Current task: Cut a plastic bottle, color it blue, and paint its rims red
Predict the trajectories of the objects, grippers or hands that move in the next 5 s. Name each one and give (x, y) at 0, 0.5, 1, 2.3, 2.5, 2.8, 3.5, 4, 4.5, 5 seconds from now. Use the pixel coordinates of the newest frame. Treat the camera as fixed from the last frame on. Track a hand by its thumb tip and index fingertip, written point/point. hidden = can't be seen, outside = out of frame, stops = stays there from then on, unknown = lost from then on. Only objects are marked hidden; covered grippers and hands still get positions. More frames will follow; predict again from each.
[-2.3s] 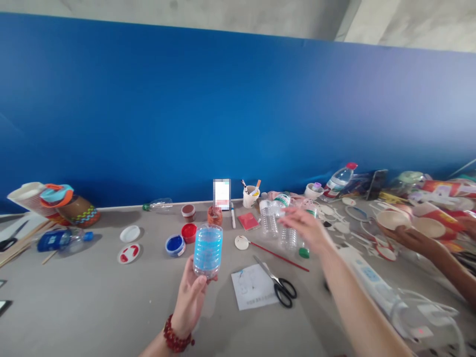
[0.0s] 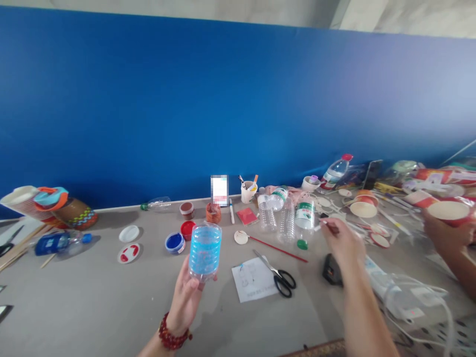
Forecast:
blue-painted cut plastic bottle: (205, 252) (204, 250) (184, 242) (170, 250) (160, 253) (158, 253) (163, 251) stops
small white and green paint applicator strip: hidden hidden hidden (217, 254) (215, 242) (195, 228) (190, 227) stops
left hand: (194, 278)/(200, 255) (194, 278)/(200, 256) (176, 266)/(188, 250) (159, 276)/(181, 262) (152, 275)/(168, 260) (155, 276)/(159, 262) (161, 274)/(158, 261) stops
right hand: (318, 224)/(319, 223) (332, 207)/(333, 204) unknown

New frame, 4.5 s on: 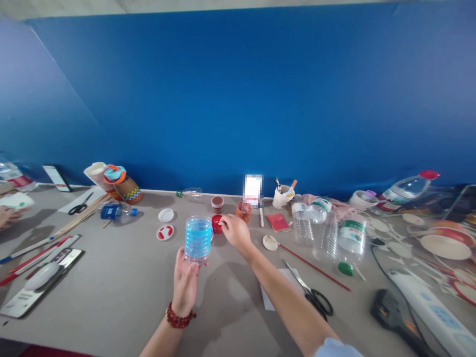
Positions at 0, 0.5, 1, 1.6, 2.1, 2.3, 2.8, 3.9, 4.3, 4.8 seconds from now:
blue-painted cut plastic bottle: (198, 239) (198, 240) (198, 239) (224, 250) (233, 260) stops
small white and green paint applicator strip: (221, 222) (221, 221) (236, 223) (266, 246) (265, 253) (263, 253) (264, 252) (263, 253) (258, 251) (259, 248)
left hand: (197, 260)/(193, 247) (196, 259)/(192, 247) (194, 258)/(195, 248) (216, 267)/(216, 255) (222, 276)/(223, 260) (224, 278)/(224, 260) (221, 277)/(223, 260) stops
right hand: (225, 221)/(221, 225) (225, 222)/(221, 225) (239, 221)/(238, 223) (274, 245)/(275, 246) (271, 256)/(273, 249) (268, 255)/(270, 248) (269, 254)/(271, 249) (267, 255)/(269, 250) (263, 254)/(264, 247) (263, 252)/(264, 246)

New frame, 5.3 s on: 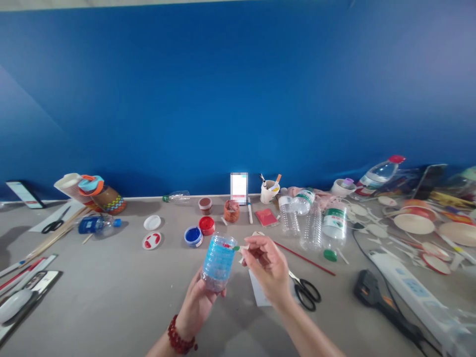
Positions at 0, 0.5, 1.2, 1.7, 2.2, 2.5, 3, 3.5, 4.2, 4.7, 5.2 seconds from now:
blue-painted cut plastic bottle: (219, 261) (218, 260) (217, 260) (217, 260) (216, 260) (215, 259) (215, 260) (214, 259) (212, 260) (213, 261) (187, 249)
small white and green paint applicator strip: (242, 248) (243, 246) (241, 245) (239, 244) (242, 245) (239, 245) (242, 246) (242, 245) (241, 247) (238, 247) (224, 230)
left hand: (204, 277)/(217, 270) (204, 274)/(217, 271) (204, 272)/(214, 270) (202, 270)/(216, 270) (201, 268)/(218, 270) (201, 268)/(218, 269) (201, 268)/(218, 269) (200, 268)/(218, 269) (197, 269)/(218, 270) (197, 269)/(218, 272) (174, 262)/(195, 256)
right hand: (245, 251)/(247, 245) (246, 248)/(248, 242) (246, 247)/(247, 240) (244, 247)/(246, 240) (245, 246)/(247, 241) (244, 247)/(246, 241) (244, 247)/(246, 241) (245, 247)/(247, 240) (243, 248)/(246, 242) (242, 249)/(245, 242) (228, 232)/(225, 225)

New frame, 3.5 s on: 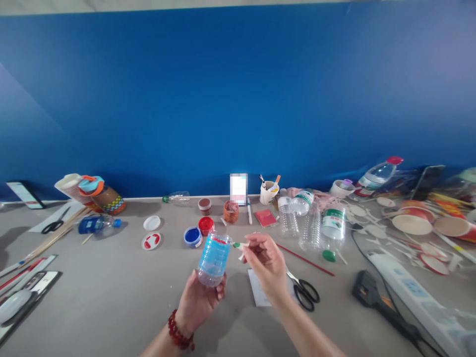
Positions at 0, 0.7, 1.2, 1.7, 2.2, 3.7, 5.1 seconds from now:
blue-painted cut plastic bottle: (213, 260) (212, 261) (212, 261) (186, 250) (184, 249) (202, 257) (203, 258)
small white and green paint applicator strip: (241, 245) (240, 248) (237, 248) (223, 231) (207, 223) (222, 240) (225, 240)
left hand: (199, 269)/(217, 270) (196, 269)/(217, 271) (196, 270)/(217, 273) (173, 263)/(194, 257) (171, 263)/(193, 257) (188, 268)/(209, 268) (189, 268)/(212, 270)
right hand: (244, 247)/(246, 241) (242, 248)/(244, 242) (241, 249)/(243, 242) (227, 233)/(224, 226) (206, 227)/(207, 220) (226, 241)/(228, 234) (229, 241)/(232, 235)

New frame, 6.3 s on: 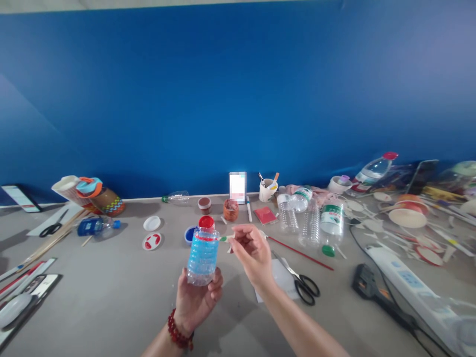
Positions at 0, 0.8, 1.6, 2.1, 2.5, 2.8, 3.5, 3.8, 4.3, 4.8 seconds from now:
blue-painted cut plastic bottle: (203, 257) (203, 258) (203, 257) (202, 255) (214, 254) (217, 260) (225, 277) stops
small white and green paint applicator strip: (228, 238) (225, 240) (227, 239) (239, 243) (257, 249) (252, 256) (242, 270) (246, 261) (245, 267) (244, 270)
left hand: (189, 267)/(212, 268) (189, 267)/(213, 269) (189, 267)/(210, 269) (191, 270)/(208, 264) (202, 273)/(202, 258) (200, 264)/(202, 258) (210, 257)/(210, 269) stops
right hand: (232, 238)/(235, 232) (230, 241)/(232, 234) (232, 239)/(234, 234) (245, 247)/(242, 239) (261, 250)/(256, 249) (257, 256)/(260, 264) (244, 268)/(252, 275) (247, 259)/(256, 266) (247, 262)/(255, 269) (247, 264)/(255, 271)

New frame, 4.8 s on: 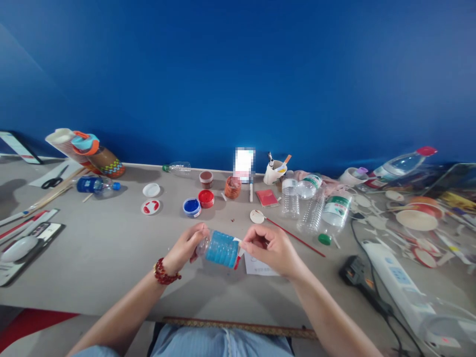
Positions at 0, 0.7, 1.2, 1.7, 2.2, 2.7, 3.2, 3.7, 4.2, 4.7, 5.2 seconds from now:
blue-painted cut plastic bottle: (220, 249) (220, 248) (219, 245) (219, 244) (219, 245) (217, 246) (216, 247) (215, 247) (203, 244) (191, 245) (190, 246)
small white and green paint applicator strip: (239, 246) (238, 251) (242, 235) (245, 232) (241, 235) (245, 228) (244, 235) (245, 226) (238, 212) (211, 195) (209, 194)
left hand: (208, 228)/(208, 239) (207, 226)/(208, 238) (207, 225)/(208, 234) (206, 223)/(208, 231) (206, 226)/(207, 233) (204, 228)/(204, 235) (203, 229)/(204, 235) (202, 229)/(204, 233) (187, 229)/(194, 232) (167, 232)/(185, 229) (163, 235)/(183, 229)
right hand: (244, 241)/(251, 249) (242, 247)/(249, 255) (243, 233)/(251, 239) (244, 228)/(251, 234) (243, 229)/(250, 234) (243, 226)/(251, 230) (243, 230)/(252, 234) (250, 226)/(251, 228) (241, 214)/(237, 208) (212, 193)/(211, 198) (211, 194)/(211, 199)

